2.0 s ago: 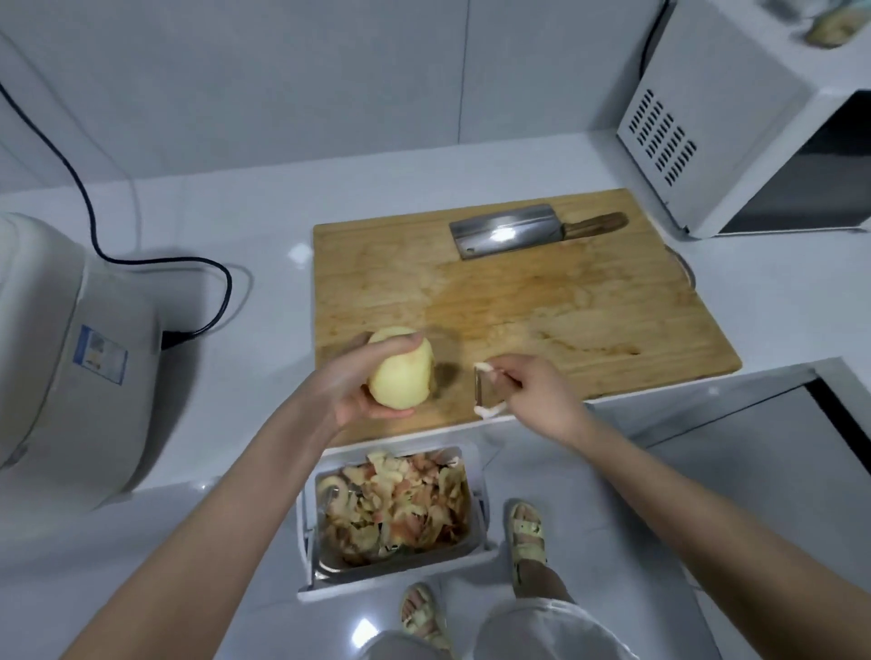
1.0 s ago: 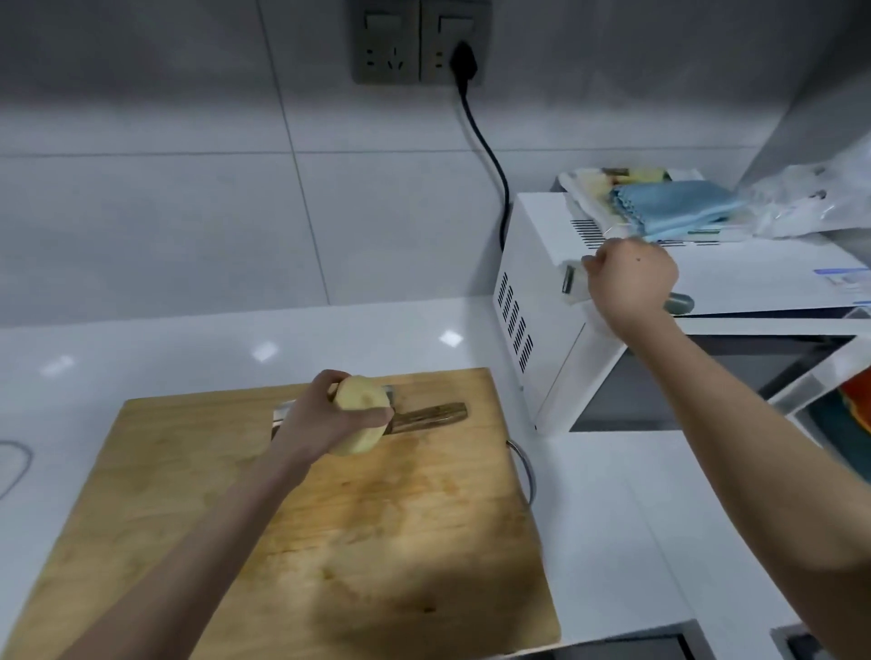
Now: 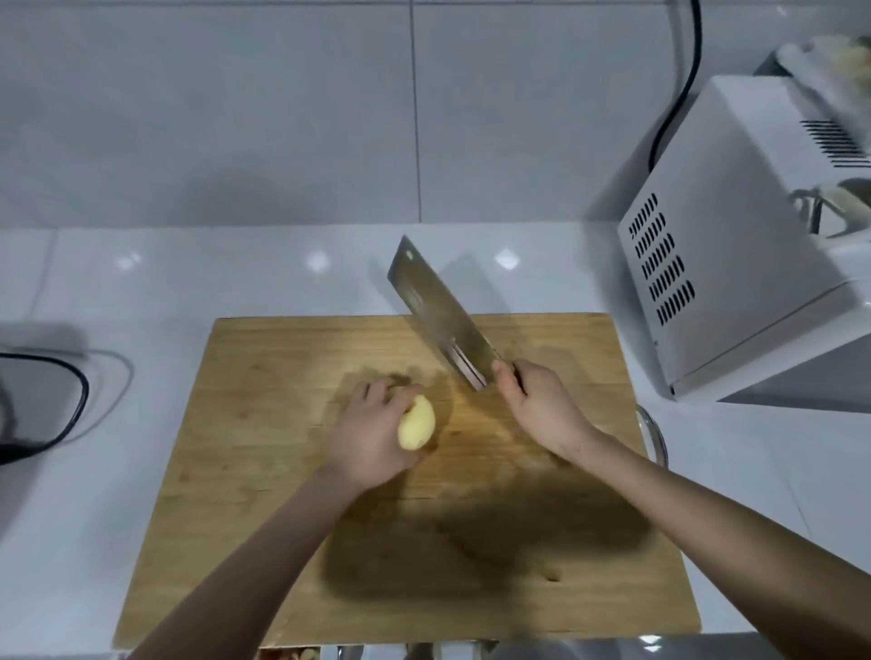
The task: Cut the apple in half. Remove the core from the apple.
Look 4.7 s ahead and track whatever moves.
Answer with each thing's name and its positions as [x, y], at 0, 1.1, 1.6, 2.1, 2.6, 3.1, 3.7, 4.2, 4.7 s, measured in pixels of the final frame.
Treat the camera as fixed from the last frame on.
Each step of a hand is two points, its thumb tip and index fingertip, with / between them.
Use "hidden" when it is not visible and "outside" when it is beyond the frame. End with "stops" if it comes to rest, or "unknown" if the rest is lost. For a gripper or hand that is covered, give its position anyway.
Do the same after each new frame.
cleaver with wooden handle: [452, 327] [389, 398] [392, 411] [399, 401] [419, 395] [419, 381] [416, 380] stops
peeled apple / apple half: [410, 422] [399, 431] [392, 438] [390, 479] [362, 447] [356, 438] [354, 434] [355, 426] [331, 438]
left hand: [429, 449]/[421, 378] [394, 432]/[371, 418] [394, 443]/[370, 425] [397, 472]/[384, 453] [378, 446]/[372, 425] [366, 424]/[369, 413] [366, 417]/[371, 404] [372, 413]/[375, 401] [318, 425]/[354, 398]
right hand: [492, 361]/[501, 390] [421, 441]/[447, 436] [415, 450]/[434, 441] [425, 453]/[444, 458] [437, 449]/[454, 481] [436, 439]/[458, 479] [429, 428]/[452, 471] [420, 437]/[439, 483] [422, 438]/[438, 482]

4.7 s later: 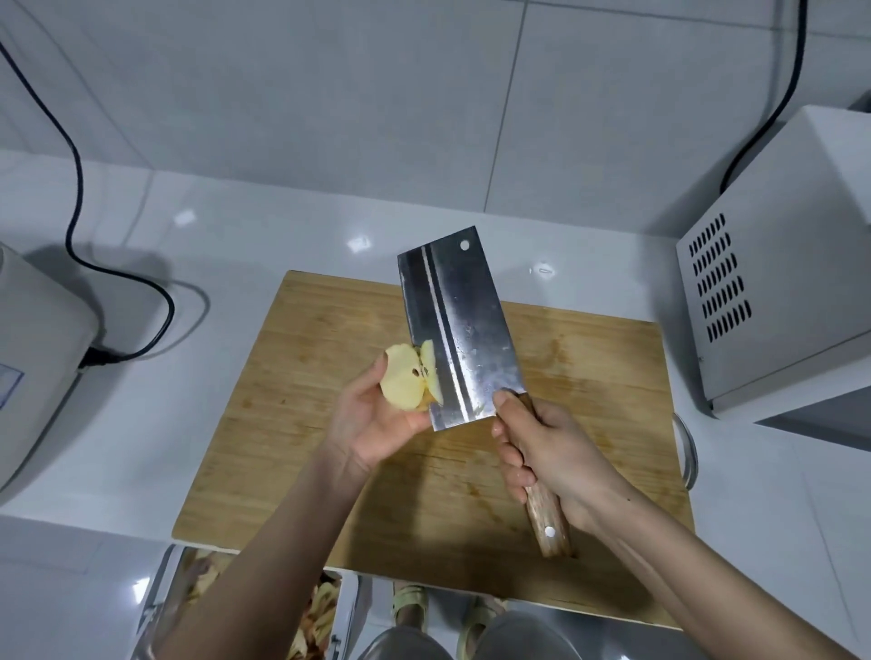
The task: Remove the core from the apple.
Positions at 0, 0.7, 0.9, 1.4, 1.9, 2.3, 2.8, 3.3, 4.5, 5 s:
cleaver with wooden handle: [471, 344] [477, 315] [426, 365] [415, 374] [411, 364] [404, 361] [469, 308] [493, 332] [417, 423] [218, 625]
peeled apple / apple half: [408, 376] [405, 372] [409, 362] [406, 363] [409, 355] [396, 351] [390, 359] [415, 371] [355, 481] outside
left hand: [404, 359]/[429, 348] [416, 377]/[422, 337] [429, 371]/[430, 334] [433, 373]/[418, 342] [436, 360]/[418, 339] [431, 365]/[401, 324] [406, 386]/[402, 335] [428, 341]/[436, 334] [380, 445]/[379, 423] [213, 654]/[208, 609]
right hand: [487, 391]/[496, 431] [517, 387]/[533, 408] [473, 435]/[501, 439] [475, 437]/[499, 438] [471, 427]/[495, 430] [461, 427]/[486, 430] [502, 375]/[518, 420] [519, 385]/[533, 426] [449, 448]/[475, 491] [263, 654]/outside

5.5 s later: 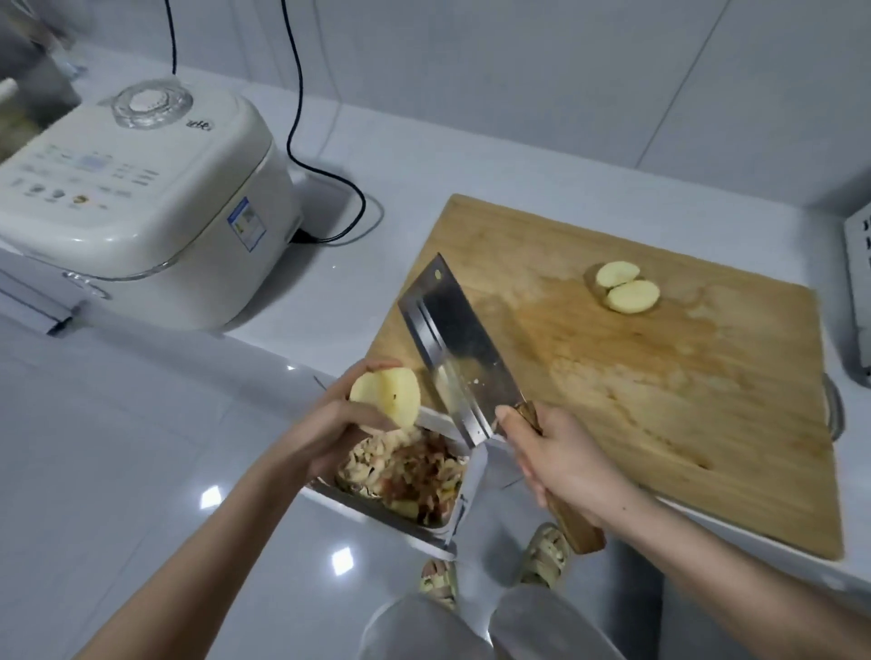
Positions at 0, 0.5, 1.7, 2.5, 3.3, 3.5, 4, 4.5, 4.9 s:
cleaver with wooden handle: [471, 367] [705, 292] [745, 249] [777, 220] [781, 223] [782, 215] [757, 236] [743, 238] [748, 225]
peeled apple / apple half: [385, 399] [549, 307] [558, 278] stops
peeled apple half: [627, 287] [627, 287] [663, 275] [679, 251] [684, 255] [683, 250] [669, 263] [663, 260] [663, 254]
left hand: [390, 434]/[406, 374] [552, 345]/[547, 279] [670, 268]/[662, 268] [689, 239]/[685, 246] [701, 243]/[695, 253] [702, 235]/[689, 247] [691, 255]/[684, 264] [680, 254]/[677, 260] [678, 247]/[675, 255]
right hand: [497, 405]/[515, 448] [722, 333]/[728, 370] [756, 287]/[756, 316] [784, 273]/[782, 307] [785, 271]/[801, 308] [778, 270]/[782, 306] [765, 273]/[778, 307] [751, 273]/[759, 304] [750, 261]/[758, 295]

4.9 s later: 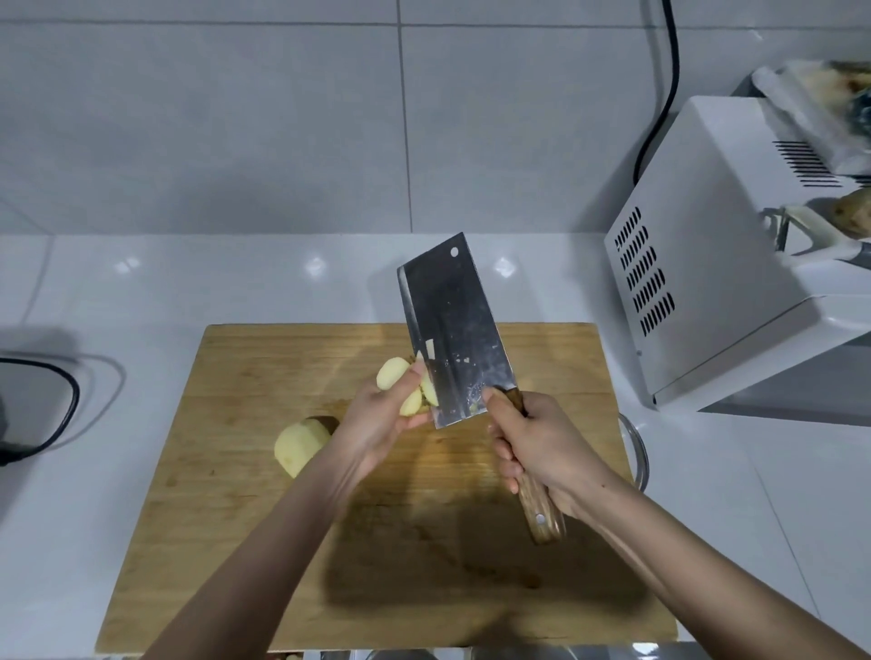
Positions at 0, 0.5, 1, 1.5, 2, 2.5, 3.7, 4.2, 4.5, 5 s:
cleaver with wooden handle: [464, 348] [468, 340] [481, 337] [423, 363] [407, 382] [402, 377] [393, 353] [410, 332] [464, 309] [464, 339]
peeled apple half: [407, 384] [410, 377] [412, 379] [403, 364] [400, 369] [403, 371] [394, 357] [381, 361] [381, 366] [391, 372]
left hand: [425, 364]/[430, 367] [417, 352]/[433, 358] [406, 349]/[434, 355] [399, 361]/[422, 334] [401, 375]/[420, 351] [416, 385]/[421, 340] [414, 357]/[406, 330] [386, 330]/[394, 336] [372, 357]/[379, 335] [409, 345]/[407, 342]
right hand: [478, 388]/[493, 430] [483, 377]/[495, 418] [508, 364]/[520, 403] [476, 429]/[503, 439] [470, 443]/[494, 444] [464, 436]/[493, 443] [448, 420]/[478, 427] [459, 412]/[484, 417] [495, 364]/[511, 411] [485, 385]/[499, 432]

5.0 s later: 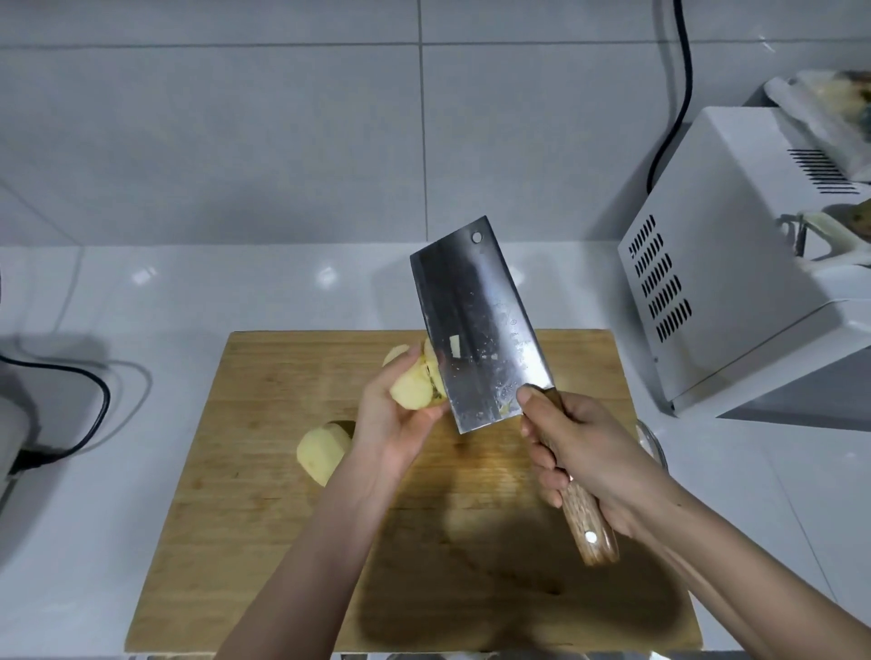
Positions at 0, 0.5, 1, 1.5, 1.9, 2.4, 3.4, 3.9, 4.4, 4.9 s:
cleaver with wooden handle: [489, 343] [488, 339] [489, 344] [490, 359] [489, 375] [454, 419] [209, 641] outside [338, 545] [509, 400]
peeled apple half: [415, 376] [419, 383] [422, 378] [420, 388] [416, 399] [389, 467] outside outside [254, 622] [435, 441]
left hand: [432, 350]/[431, 347] [447, 362]/[449, 352] [450, 356]/[449, 347] [448, 370]/[454, 359] [445, 384]/[448, 367] [433, 447]/[415, 433] outside/[210, 635] outside [252, 645]/[277, 564] [450, 465]/[441, 405]
right hand: [509, 387]/[524, 434] [512, 385]/[531, 431] [505, 395]/[522, 439] [512, 396]/[526, 443] [519, 409]/[533, 451] [491, 454]/[517, 490] outside outside [372, 600]/[403, 643] [543, 446]/[568, 480]

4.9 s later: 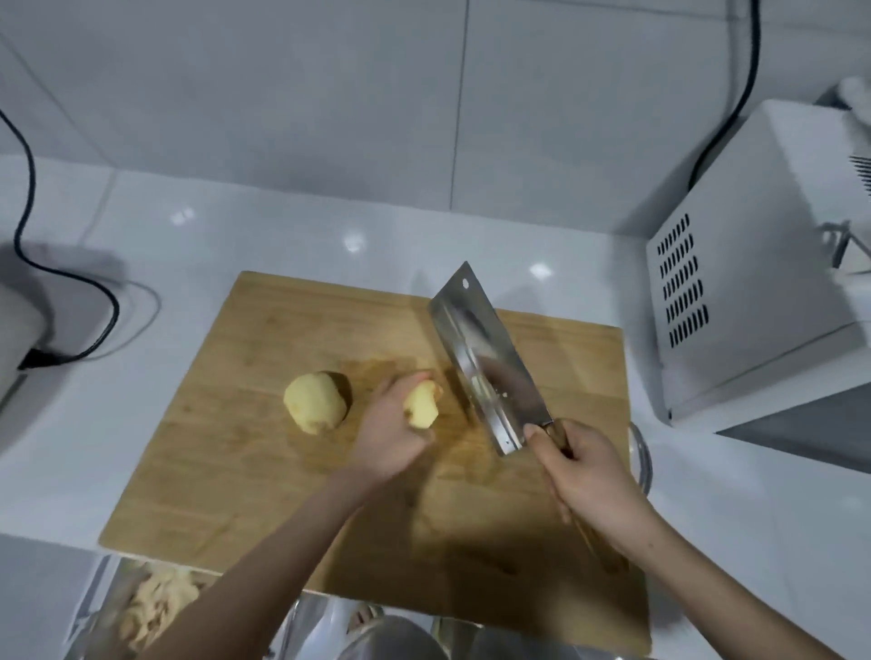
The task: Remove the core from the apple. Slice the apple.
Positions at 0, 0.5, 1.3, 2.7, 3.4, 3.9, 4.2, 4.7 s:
cleaver with wooden handle: [497, 373] [531, 365] [494, 374] [465, 376] [464, 379] [452, 372] [461, 383] [456, 372]
peeled apple half: [419, 404] [462, 413] [438, 397] [446, 404] stops
left hand: [430, 430]/[432, 371] [447, 434]/[467, 372] [443, 391]/[422, 395] [444, 411]/[449, 398] stops
right hand: [523, 424]/[542, 461] [551, 407]/[568, 439] [510, 413]/[528, 440] [501, 413]/[526, 425] [500, 419]/[523, 431] [487, 411]/[506, 421] [500, 424]/[523, 436] [493, 420]/[514, 433]

